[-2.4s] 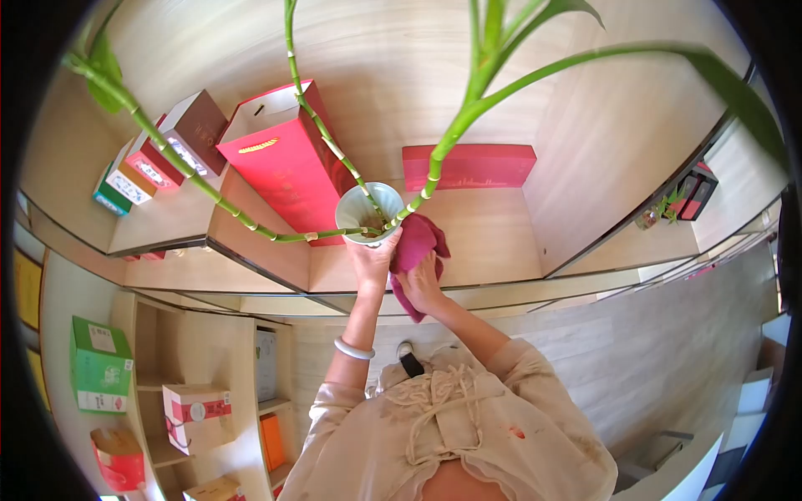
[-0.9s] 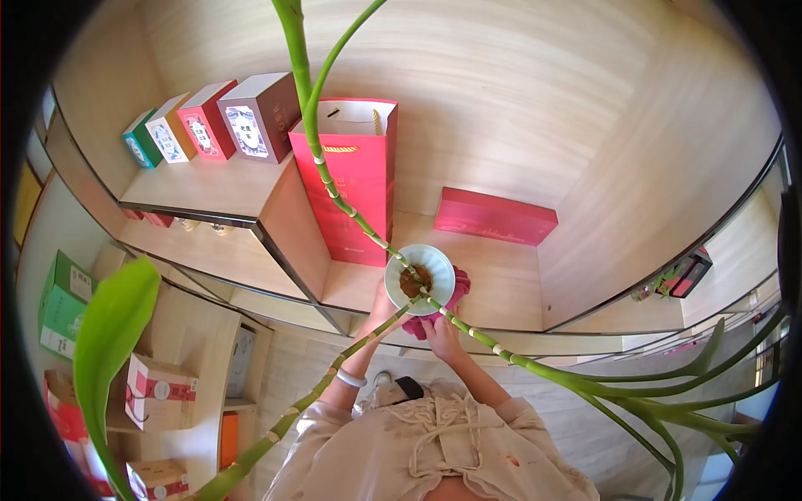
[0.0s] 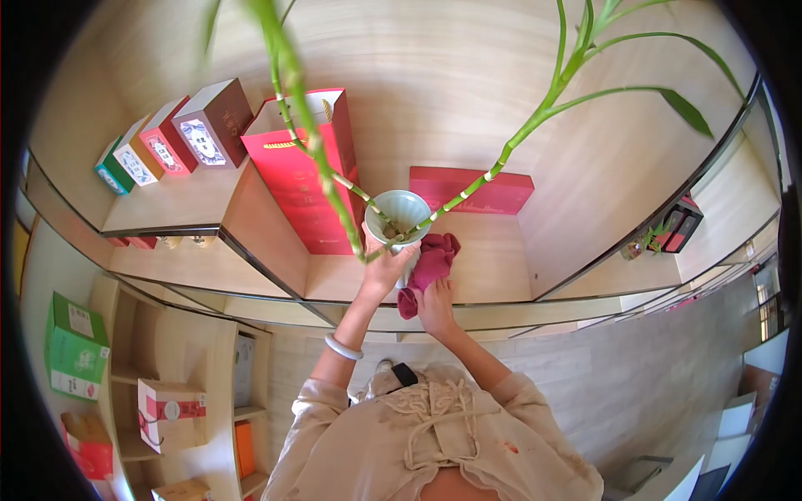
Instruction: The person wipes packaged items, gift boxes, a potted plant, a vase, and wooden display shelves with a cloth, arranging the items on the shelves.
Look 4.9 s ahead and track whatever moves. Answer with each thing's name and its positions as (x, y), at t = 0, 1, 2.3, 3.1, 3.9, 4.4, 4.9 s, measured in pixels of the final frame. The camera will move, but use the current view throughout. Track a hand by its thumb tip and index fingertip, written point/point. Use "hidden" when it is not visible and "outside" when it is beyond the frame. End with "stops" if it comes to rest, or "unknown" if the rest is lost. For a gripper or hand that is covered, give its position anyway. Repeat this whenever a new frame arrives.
pale blue vase with lucky bamboo: (399, 233) (395, 230) (392, 229) (396, 226) (484, 216) stops
magenta cloth: (430, 267) (429, 279) (455, 203) (464, 253) (473, 341) (435, 283) (403, 266)
left hand: (410, 244)/(399, 235) (417, 247)/(400, 219) (416, 244)/(399, 220) (418, 241)/(402, 221) (503, 223)/(489, 194) (406, 216)/(374, 188) (334, 152)/(312, 126)
right hand: (413, 293)/(422, 269) (426, 301)/(432, 275) (451, 219)/(455, 209) (456, 288)/(463, 265) (483, 354)/(479, 339) (440, 308)/(442, 280) (398, 292)/(405, 268)

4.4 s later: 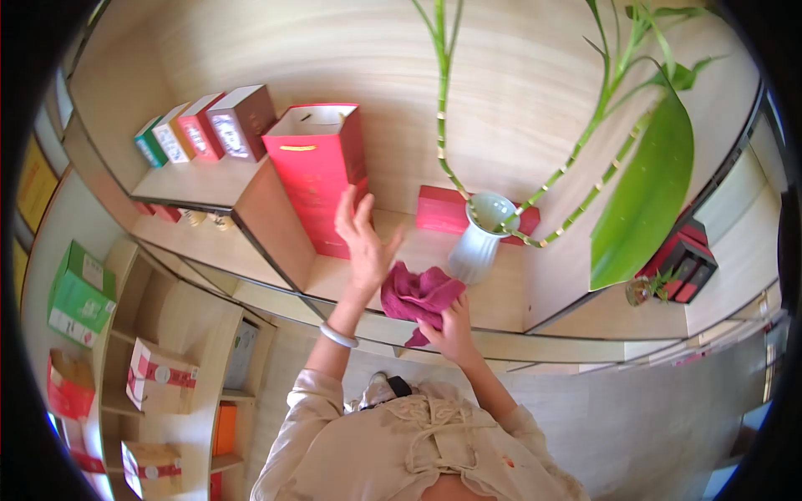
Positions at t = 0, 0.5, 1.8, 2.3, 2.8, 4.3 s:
magenta cloth: (420, 296) (399, 277) (357, 262) (385, 306) (365, 326) (469, 313)
red paper gift bag: (321, 175) (331, 184) (246, 348) (270, 292) (323, 195) (341, 158)
left hand: (400, 228)/(369, 196) (339, 160)/(321, 135) (257, 375)/(212, 371) (285, 309)/(236, 300) (346, 150)/(302, 151) (358, 248)/(350, 236)
right hand: (420, 320)/(427, 293) (390, 301)/(400, 280) (371, 255)/(368, 236) (350, 327)/(341, 312) (383, 328)/(387, 311) (477, 316)/(489, 302)

